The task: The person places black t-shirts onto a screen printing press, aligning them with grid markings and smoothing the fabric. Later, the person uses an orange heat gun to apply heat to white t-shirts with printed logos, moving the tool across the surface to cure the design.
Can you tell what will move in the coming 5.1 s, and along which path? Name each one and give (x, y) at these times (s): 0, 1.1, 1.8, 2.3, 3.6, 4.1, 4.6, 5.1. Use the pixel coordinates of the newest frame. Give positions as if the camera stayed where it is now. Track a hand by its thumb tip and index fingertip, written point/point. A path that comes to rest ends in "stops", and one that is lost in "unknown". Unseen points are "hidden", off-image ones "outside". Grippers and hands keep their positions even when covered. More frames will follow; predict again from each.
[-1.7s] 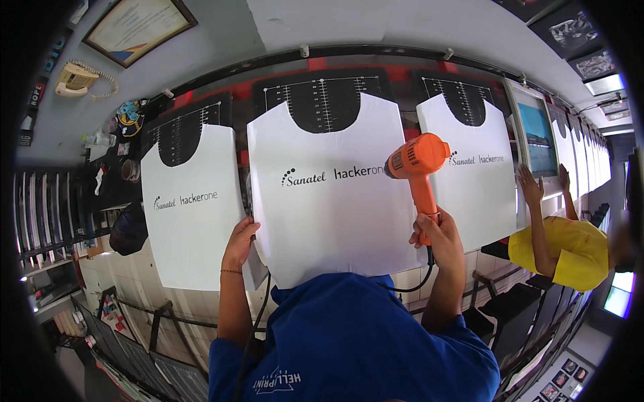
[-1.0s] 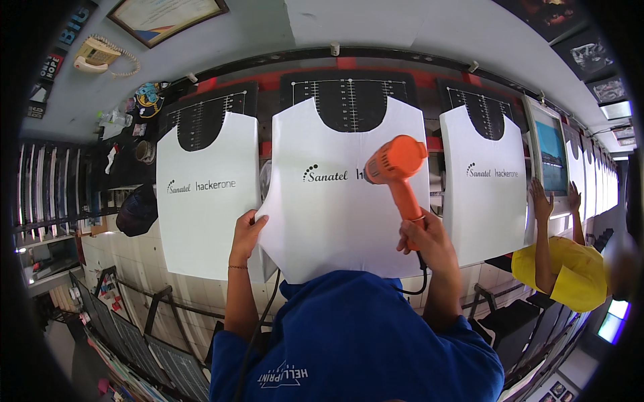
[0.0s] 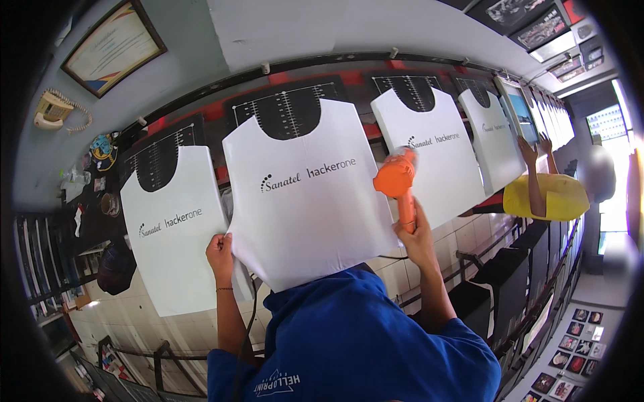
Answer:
orange heat gun: (399, 185) (447, 179) (447, 179) (447, 179) (481, 184) (461, 129) (455, 123) (452, 121)
left hand: (228, 234)/(229, 242) (225, 237)/(228, 242) (224, 240)/(226, 246) (247, 247)/(237, 242) (323, 224)/(301, 215) (349, 221)/(325, 222) (342, 210)/(316, 214) (327, 183)/(301, 186)
right hand: (396, 224)/(407, 201) (379, 179)/(368, 187) (406, 183)/(409, 186) (456, 179)/(470, 178) (474, 208)/(473, 187) (463, 153)/(455, 153) (459, 142)/(458, 149) (458, 145)/(456, 151)

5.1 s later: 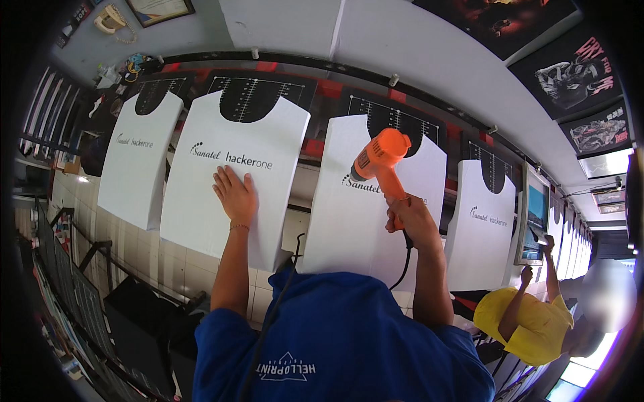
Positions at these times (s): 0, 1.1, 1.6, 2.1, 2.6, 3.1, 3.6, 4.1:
orange heat gun: (382, 162) (375, 171) (383, 178) (403, 179) (384, 179) (421, 181) (420, 183) (425, 190)
left hand: (247, 175)/(226, 166) (272, 181)/(255, 164) (247, 170)/(228, 158) (253, 177)/(236, 162) (241, 166)/(222, 156) (249, 176)/(230, 164) (282, 185)/(266, 167) (306, 217)/(291, 196)
right hand: (387, 198)/(386, 206) (380, 211)/(381, 216) (390, 216)/(390, 221) (405, 218)/(404, 221) (389, 219)/(387, 220) (415, 216)/(412, 221) (417, 217)/(414, 224) (425, 221)/(422, 227)

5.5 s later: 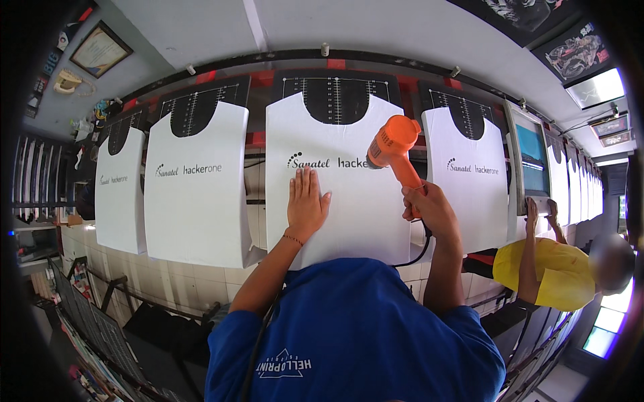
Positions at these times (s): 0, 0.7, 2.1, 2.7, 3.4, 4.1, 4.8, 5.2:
orange heat gun: (394, 151) (414, 154) (297, 143) (468, 175) (494, 159) (485, 152) (480, 158) (485, 159)
left hand: (327, 192)/(310, 170) (325, 178)/(308, 156) (295, 225)/(271, 209) (298, 183)/(271, 176) (379, 208)/(356, 198) (371, 171)/(346, 161) unknown
right hand: (403, 189)/(403, 194) (418, 191)/(417, 196) (318, 179)/(321, 182) (479, 210)/(467, 204) (502, 182)/(496, 189) (491, 180)/(487, 185) (491, 188)/(487, 192) (495, 189)/(490, 192)

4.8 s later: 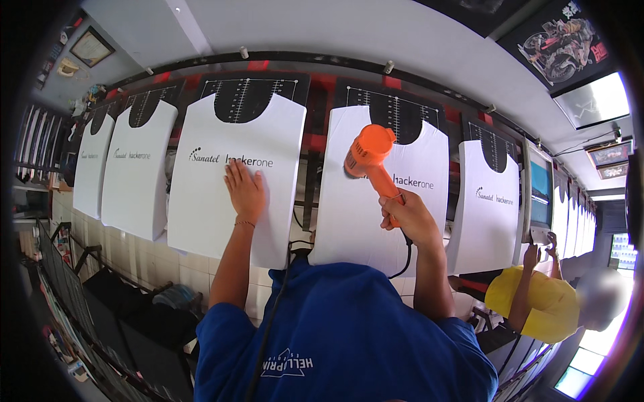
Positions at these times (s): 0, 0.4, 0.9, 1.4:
orange heat gun: (370, 160) (381, 162) (396, 166) (412, 171)
right hand: (379, 199)/(381, 205) (388, 201)/(389, 206) (402, 205)/(401, 209) (418, 208)/(417, 213)

